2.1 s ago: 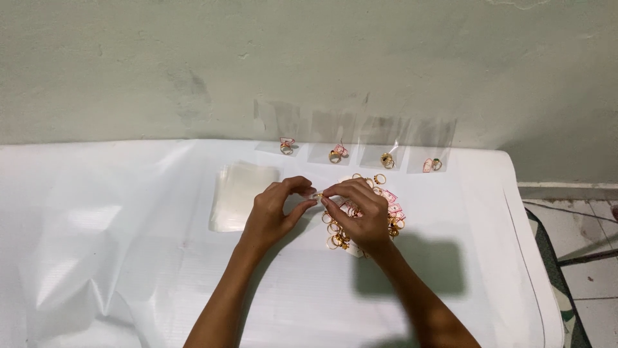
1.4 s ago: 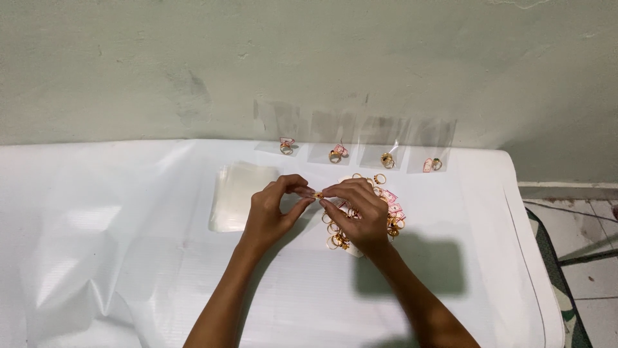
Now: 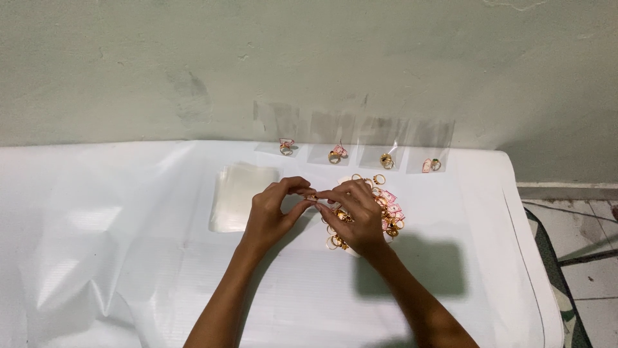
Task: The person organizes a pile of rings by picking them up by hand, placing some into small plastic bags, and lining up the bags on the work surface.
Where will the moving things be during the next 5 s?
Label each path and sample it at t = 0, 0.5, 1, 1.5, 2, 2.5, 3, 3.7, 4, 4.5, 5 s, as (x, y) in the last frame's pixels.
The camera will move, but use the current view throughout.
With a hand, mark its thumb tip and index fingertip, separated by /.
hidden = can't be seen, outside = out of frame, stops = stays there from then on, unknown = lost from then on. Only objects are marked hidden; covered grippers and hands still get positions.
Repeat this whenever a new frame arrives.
gold ring: (312, 197) (310, 196) (307, 197) (297, 202) (312, 207) (320, 193) (321, 191) (432, 149) (434, 156) (446, 167) (438, 168)
small clear plastic bag: (307, 197) (306, 197) (303, 197) (297, 194) (308, 196) (316, 188) (316, 185) (433, 138) (436, 142) (449, 151) (442, 152)
left hand: (311, 201)/(309, 185) (314, 202)/(310, 185) (313, 199)/(305, 183) (292, 184)/(276, 172) (302, 188)/(280, 168) (305, 193)/(301, 183) (303, 191)/(302, 184) (298, 183)/(295, 174) stops
right hand: (319, 205)/(317, 196) (321, 202)/(319, 198) (325, 200)/(323, 192) (327, 197)/(330, 179) (326, 195)/(323, 193) (330, 191)/(330, 181) (333, 188)/(328, 185) (449, 151)/(442, 149) (451, 155)/(445, 154) (463, 165)/(455, 166) (436, 182)/(458, 159)

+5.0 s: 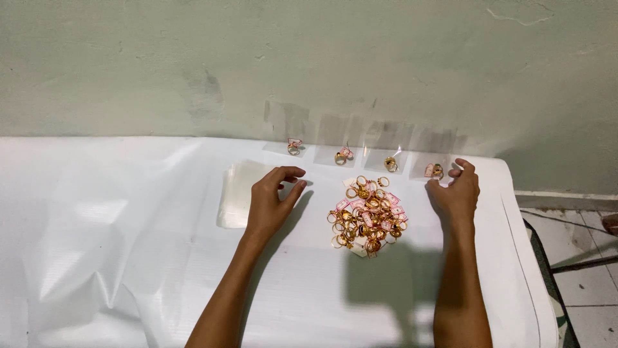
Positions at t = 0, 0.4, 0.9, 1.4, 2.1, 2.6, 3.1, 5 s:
gold ring: (438, 173) (432, 167) (439, 170) (464, 170) (459, 170) (460, 163) (458, 174) (456, 174)
small clear plastic bag: (442, 158) (436, 153) (444, 154) (469, 156) (462, 155) (466, 150) (464, 158) (458, 160)
left hand: (304, 183)/(302, 174) (304, 183)/(302, 174) (303, 183)/(301, 172) (300, 184)/(299, 176) (299, 185)/(299, 177) (299, 184)/(299, 176) (298, 183)/(298, 175) (290, 177)/(289, 167)
right hand: (436, 186)/(457, 164) (428, 175)/(447, 161) (463, 167)/(459, 165) (497, 171)/(488, 164) (466, 169)/(483, 151) (475, 164)/(490, 150) (471, 173)/(498, 160) (62, 246)/(65, 250)

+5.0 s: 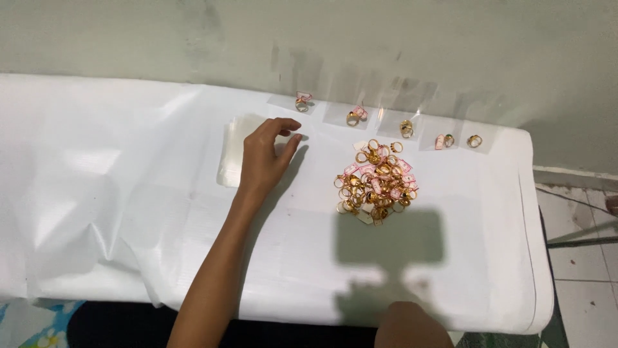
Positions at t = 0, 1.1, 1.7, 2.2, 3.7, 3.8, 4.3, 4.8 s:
small clear plastic bag: hidden hidden (260, 154) (261, 148) (344, 150) (343, 150) (339, 156) (336, 159)
left hand: (296, 135)/(295, 124) (283, 132)/(281, 122) (245, 142)/(235, 128) (243, 129)/(234, 113) (329, 170)/(335, 152) (328, 168)/(334, 150) (326, 167)/(329, 147) (322, 157)/(331, 146)

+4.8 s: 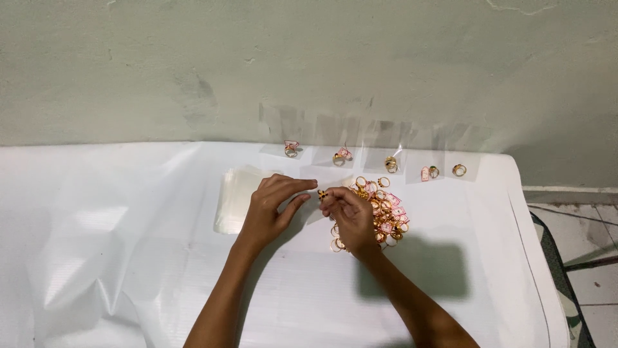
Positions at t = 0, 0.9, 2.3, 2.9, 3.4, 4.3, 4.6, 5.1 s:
small clear plastic bag: (324, 196) (318, 201) (317, 197) (312, 207) (311, 209) (304, 205) stops
left hand: (309, 196)/(317, 185) (315, 198)/(315, 194) (308, 190)/(312, 185) (315, 196)/(315, 193) (315, 197)/(320, 193) (297, 183)/(291, 182) (294, 182)/(288, 183) (291, 180)/(291, 179)
right hand: (328, 199)/(323, 199) (324, 201)/(321, 202) (327, 198)/(322, 186) (321, 203)/(316, 190) (319, 205)/(316, 191) (322, 203)/(317, 192) (323, 202)/(318, 190) (329, 196)/(326, 181)

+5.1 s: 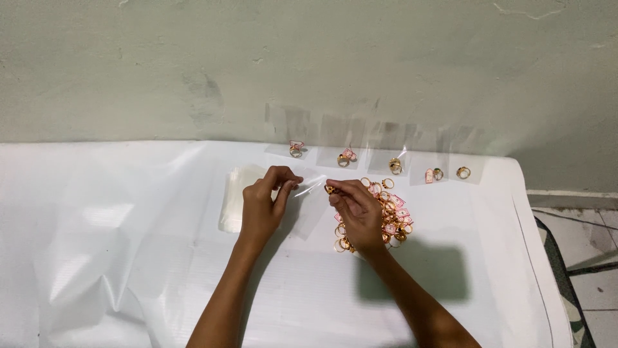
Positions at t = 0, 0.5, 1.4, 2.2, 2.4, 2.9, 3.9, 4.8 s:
small clear plastic bag: (308, 203) (311, 208) (318, 199) (324, 195) stops
left hand: (294, 180)/(294, 179) (301, 189)/(305, 187) (314, 192)/(318, 183) (320, 197)/(325, 185) (323, 199)/(327, 186) (323, 203)/(326, 184) (322, 203)/(325, 191) (325, 204)/(326, 189)
right hand: (332, 197)/(329, 182) (341, 190)/(340, 178) (334, 195)/(331, 188) (329, 198)/(329, 186) (330, 200)/(328, 192) (333, 200)/(332, 192) (322, 204)/(327, 194) (330, 198)/(327, 190)

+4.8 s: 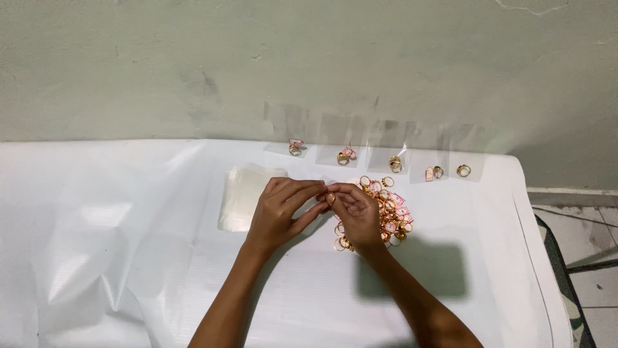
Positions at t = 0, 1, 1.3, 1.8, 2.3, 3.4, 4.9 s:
left hand: (325, 203)/(326, 187) (326, 207)/(328, 190) (327, 204)/(329, 195) (325, 201)/(326, 193) (332, 204)/(331, 202) (320, 197)/(319, 185) (318, 192)/(324, 191)

